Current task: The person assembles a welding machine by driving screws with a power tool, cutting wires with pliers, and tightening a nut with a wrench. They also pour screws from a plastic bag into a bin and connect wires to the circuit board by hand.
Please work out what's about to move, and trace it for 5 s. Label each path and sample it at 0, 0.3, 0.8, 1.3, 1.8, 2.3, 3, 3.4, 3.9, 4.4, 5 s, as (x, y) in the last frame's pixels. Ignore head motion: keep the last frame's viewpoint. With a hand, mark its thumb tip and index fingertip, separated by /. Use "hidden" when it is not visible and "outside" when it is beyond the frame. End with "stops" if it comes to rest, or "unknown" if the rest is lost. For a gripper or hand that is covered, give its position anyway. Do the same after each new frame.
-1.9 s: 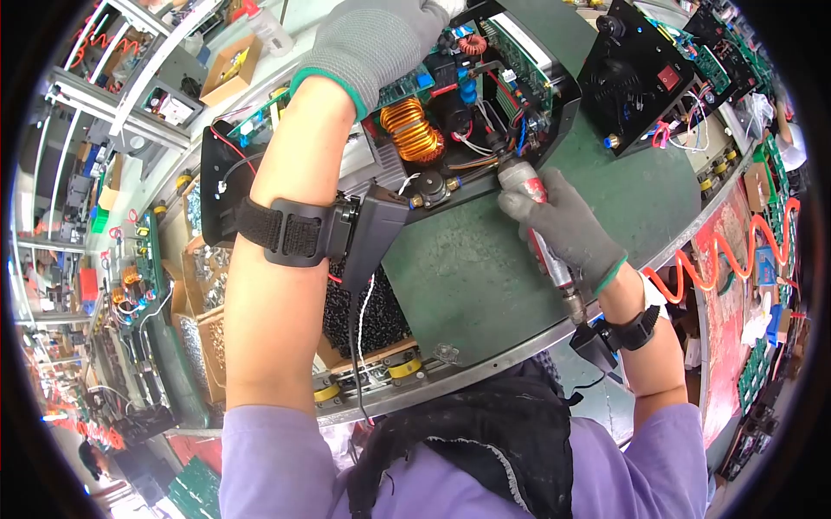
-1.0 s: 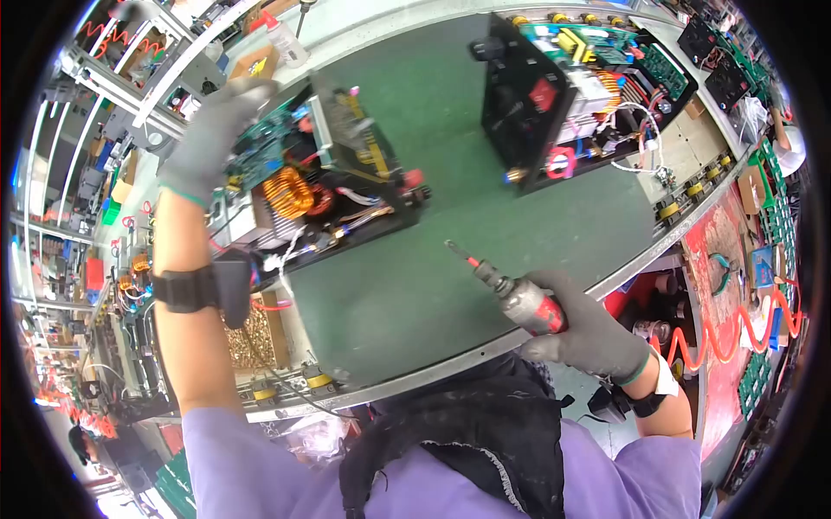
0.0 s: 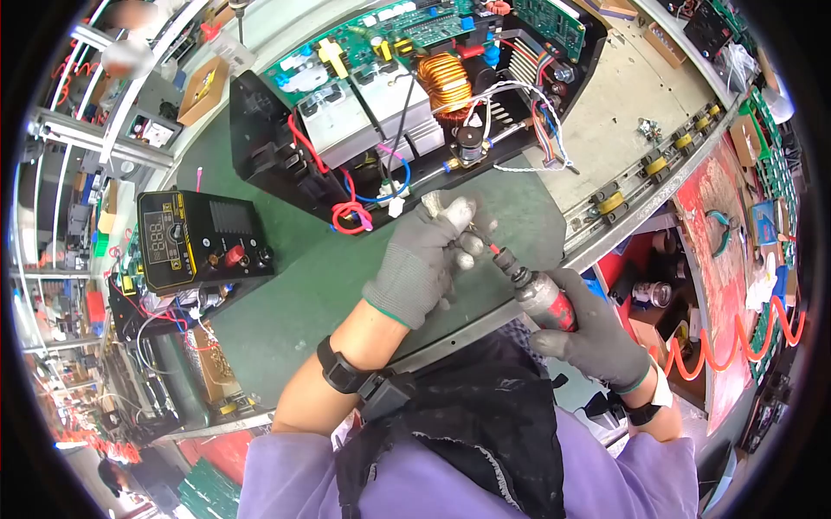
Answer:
red and silver pneumatic screwdriver: (547, 304) (551, 298) (590, 190) (570, 157) (573, 133) (583, 142) (604, 192) (595, 252) (586, 204) (564, 185) (557, 153)
open black welding machine: (413, 106) (413, 106) (413, 106) (413, 99) (416, 99) (417, 99) (419, 89) (419, 89) (419, 89) (418, 101) (420, 99)
left hand: (463, 203)/(473, 204) (476, 197)/(485, 187) (528, 71)/(526, 111) outside outside outside (502, 142)/(521, 157) (496, 130)/(520, 150) (563, 55)/(547, 68) outside outside
right hand: (531, 346)/(540, 280) (539, 336)/(543, 269) (582, 199)/(567, 171) (552, 132)/(551, 141) (546, 127)/(568, 132) (553, 106)/(563, 133) (593, 217)/(588, 182) (589, 282)/(582, 247) (577, 189)/(566, 189) (543, 148)/(545, 168) (533, 158)/(561, 146)

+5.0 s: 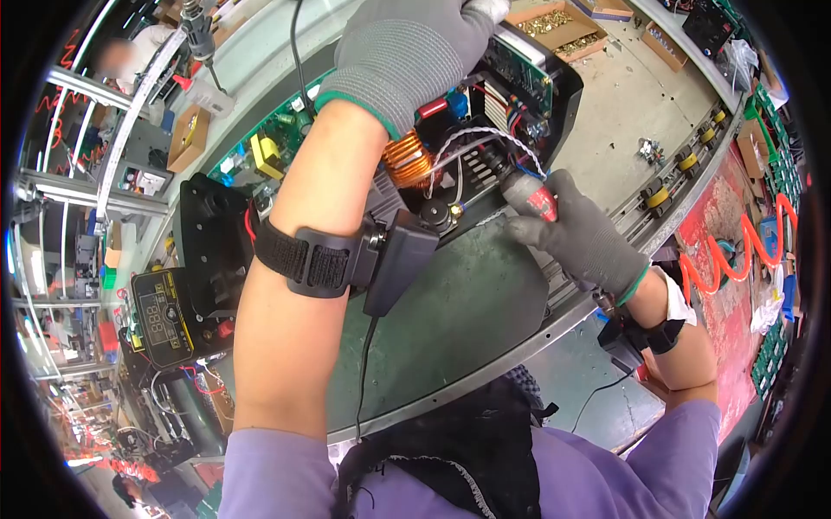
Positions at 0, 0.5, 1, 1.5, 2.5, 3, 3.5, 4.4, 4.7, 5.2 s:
red and silver pneumatic screwdriver: (540, 211) (571, 247) (541, 253) (583, 323) (567, 283) (545, 251) (544, 238) (542, 222) (542, 211) (542, 202)
left hand: (490, 7)/(460, 5) (520, 93)/(507, 25) (464, 326)/(468, 296) (482, 215)/(503, 222) outside/(315, 15) (416, 125)/(435, 120) (400, 135)/(416, 135) (323, 25)/(343, 57) (234, 214)/(247, 102) (286, 362)/(226, 297)
right hand: (510, 225)/(547, 196) (515, 202)/(551, 228) (491, 213)/(545, 229) (559, 346)/(582, 300) (564, 286)/(559, 280) (530, 218)/(521, 209) (517, 227)/(531, 189) (513, 214)/(533, 202) stops

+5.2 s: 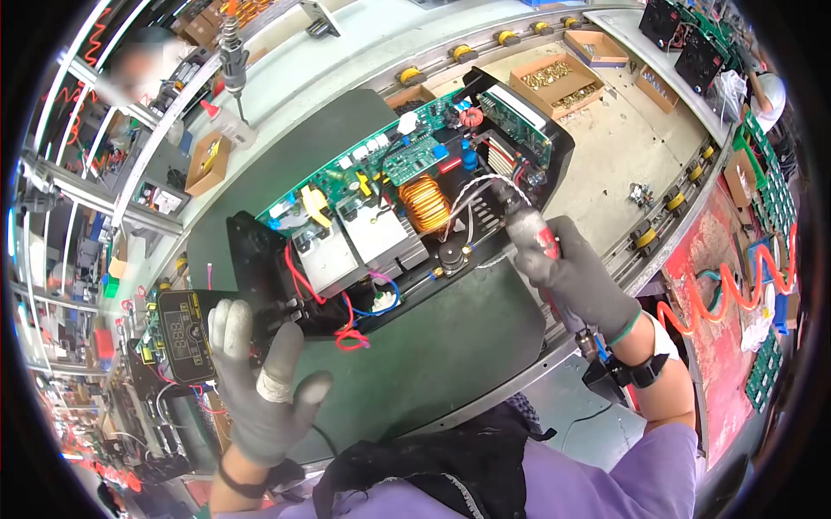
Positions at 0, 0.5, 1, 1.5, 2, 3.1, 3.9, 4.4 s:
red and silver pneumatic screwdriver: (541, 250) (534, 246) (534, 238) (626, 315) (739, 319) (714, 358) stops
silver combination wrench: hidden hidden hidden hidden hidden (754, 273) (569, 235) (568, 243)
left hand: (328, 381)/(281, 322) (323, 309)/(238, 251) (330, 318)/(265, 265) (338, 335)/(277, 306) (488, 349)/(504, 322) (535, 244)/(530, 214) (478, 248)/(471, 235) (467, 207)/(461, 131)
right hand: (517, 260)/(537, 246) (511, 251)/(536, 242) (517, 207)/(530, 224) (611, 323)/(628, 285) (718, 324)/(737, 323) (763, 261)/(750, 249) (555, 233)/(547, 224) (550, 226)/(543, 222)

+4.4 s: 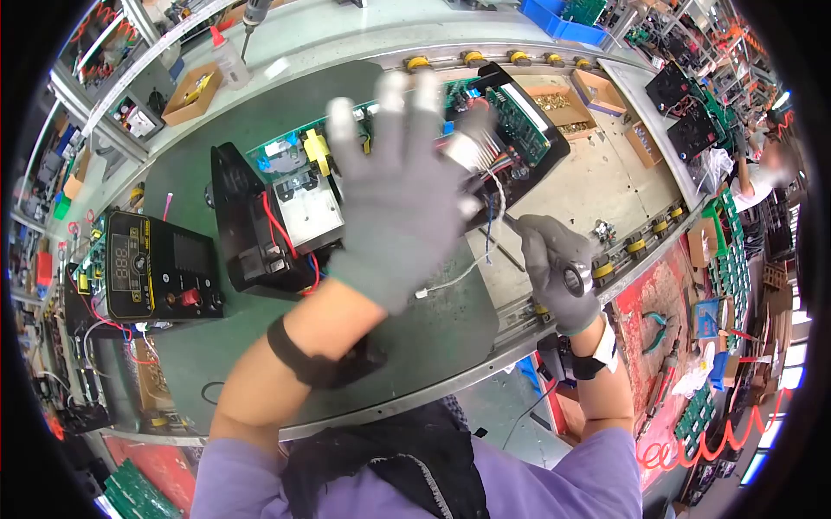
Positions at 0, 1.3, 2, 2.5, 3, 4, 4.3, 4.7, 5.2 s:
open black welding machine: (147, 275) (137, 280) (106, 360) (162, 307) (204, 279) (251, 260) (251, 261) (250, 261) (257, 258)
silver combination wrench: (543, 249) (244, 483) (163, 384) (189, 314) (229, 294) (259, 284) (301, 267) (328, 324) (657, 326)
left hand: (458, 191)/(477, 117) (99, 318)/(94, 311) (99, 381)/(55, 385) (150, 355)/(108, 302) (181, 350)/(137, 289) (212, 235)/(219, 174) (206, 229)/(221, 169) (209, 233)/(216, 169) (89, 352)/(75, 294)
right hand: (529, 230)/(523, 224) (382, 449)/(381, 394) (269, 332)/(250, 326) (297, 244)/(297, 244) (351, 248)/(340, 240) (358, 235)/(351, 235) (388, 238)/(375, 231) (412, 299)/(400, 278) (662, 330)/(669, 315)

